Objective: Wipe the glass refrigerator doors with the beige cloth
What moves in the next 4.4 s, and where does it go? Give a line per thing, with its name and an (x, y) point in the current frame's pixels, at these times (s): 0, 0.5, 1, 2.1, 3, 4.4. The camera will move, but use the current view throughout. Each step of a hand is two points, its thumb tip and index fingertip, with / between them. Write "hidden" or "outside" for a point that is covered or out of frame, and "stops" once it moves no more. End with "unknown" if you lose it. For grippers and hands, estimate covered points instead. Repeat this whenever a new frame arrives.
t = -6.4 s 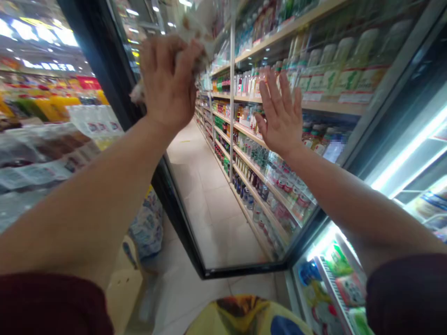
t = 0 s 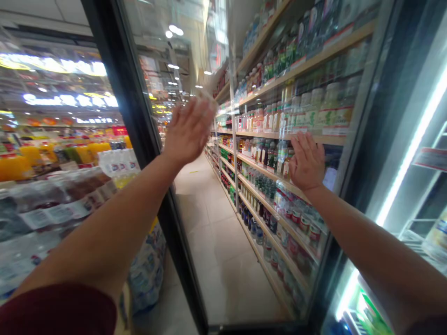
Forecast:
beige cloth: (204, 105) (201, 94) (203, 94) (182, 68) (181, 102) (214, 139)
left hand: (210, 132)/(214, 109) (209, 122)/(212, 97) (208, 122)/(211, 99) (205, 99)/(196, 69) (199, 129)/(195, 107) (205, 158)/(196, 134)
right hand: (293, 158)/(291, 138) (291, 158)/(291, 138) (291, 158)/(290, 138) (291, 158)/(291, 137) (292, 158)/(290, 138) (221, 153)/(214, 146)

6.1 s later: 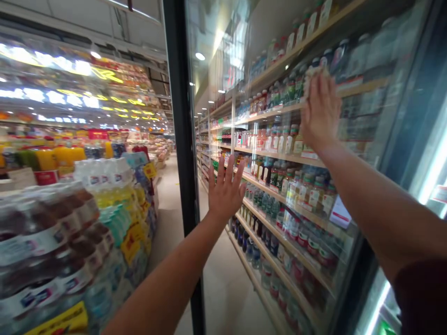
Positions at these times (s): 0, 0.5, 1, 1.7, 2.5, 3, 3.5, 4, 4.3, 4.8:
beige cloth: (315, 79) (298, 95) (280, 148) (334, 152) (281, 194) (322, 192) (353, 194) (275, 207) (293, 182) (270, 218)
right hand: (303, 104)/(313, 79) (293, 120)/(299, 94) (286, 162)/(278, 144) (326, 169)/(333, 149) (282, 207)/(274, 192) (313, 209)/(321, 193) (333, 205)/(356, 192) (278, 217)/(272, 204) (288, 201)/(293, 183) (274, 229)/(265, 219)

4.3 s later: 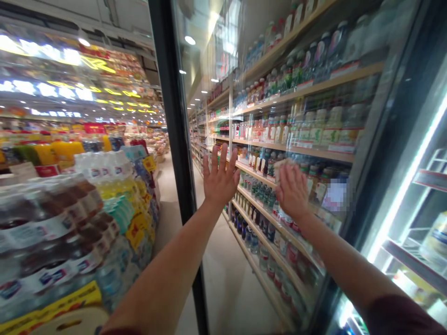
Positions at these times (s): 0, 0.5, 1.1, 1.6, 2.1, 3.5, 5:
beige cloth: (282, 169) (261, 203) (277, 172) (268, 181) (265, 189) (342, 196) (260, 212)
right hand: (278, 187)/(282, 170) (265, 213)/(256, 203) (272, 193)/(271, 178) (269, 198)/(263, 182) (274, 201)/(269, 186) (330, 210)/(339, 197) (272, 222)/(261, 212)

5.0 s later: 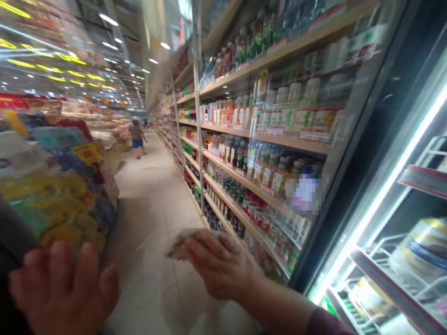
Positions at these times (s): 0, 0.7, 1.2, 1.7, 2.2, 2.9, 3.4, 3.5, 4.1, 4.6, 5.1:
beige cloth: (185, 244) (108, 224) (114, 214) (135, 217) outside (245, 150) (196, 146) (207, 120) (122, 209) (125, 188) (186, 131)
left hand: (119, 263)/(86, 248) outside (44, 334)/outside (40, 290)/outside unknown
right hand: (205, 259)/(183, 246) (116, 282)/(82, 257) (125, 270)/(85, 241) (164, 251)/(130, 221) (27, 244)/outside (235, 188)/(235, 152) (195, 199)/(177, 160) (197, 185)/(188, 137) (160, 224)/(109, 203) (170, 209)/(113, 183) (196, 183)/(169, 142)

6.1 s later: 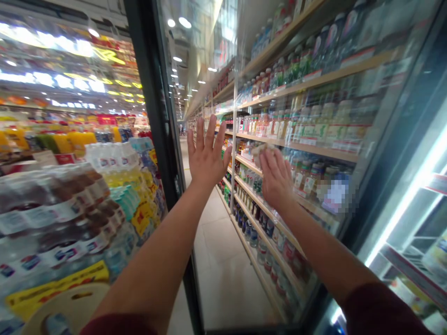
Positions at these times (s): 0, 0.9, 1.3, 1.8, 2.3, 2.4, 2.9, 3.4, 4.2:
beige cloth: (263, 154) (349, 142) (325, 119) (277, 113) (277, 110) (290, 103) (349, 108) (352, 133) (342, 139)
right hand: (270, 170)/(265, 149) (334, 160)/(345, 137) (311, 146)/(319, 118) (273, 145)/(269, 119) (277, 136)/(273, 110) (288, 131)/(287, 105) (331, 134)/(347, 109) (334, 156)/(349, 133) (323, 160)/(336, 139)

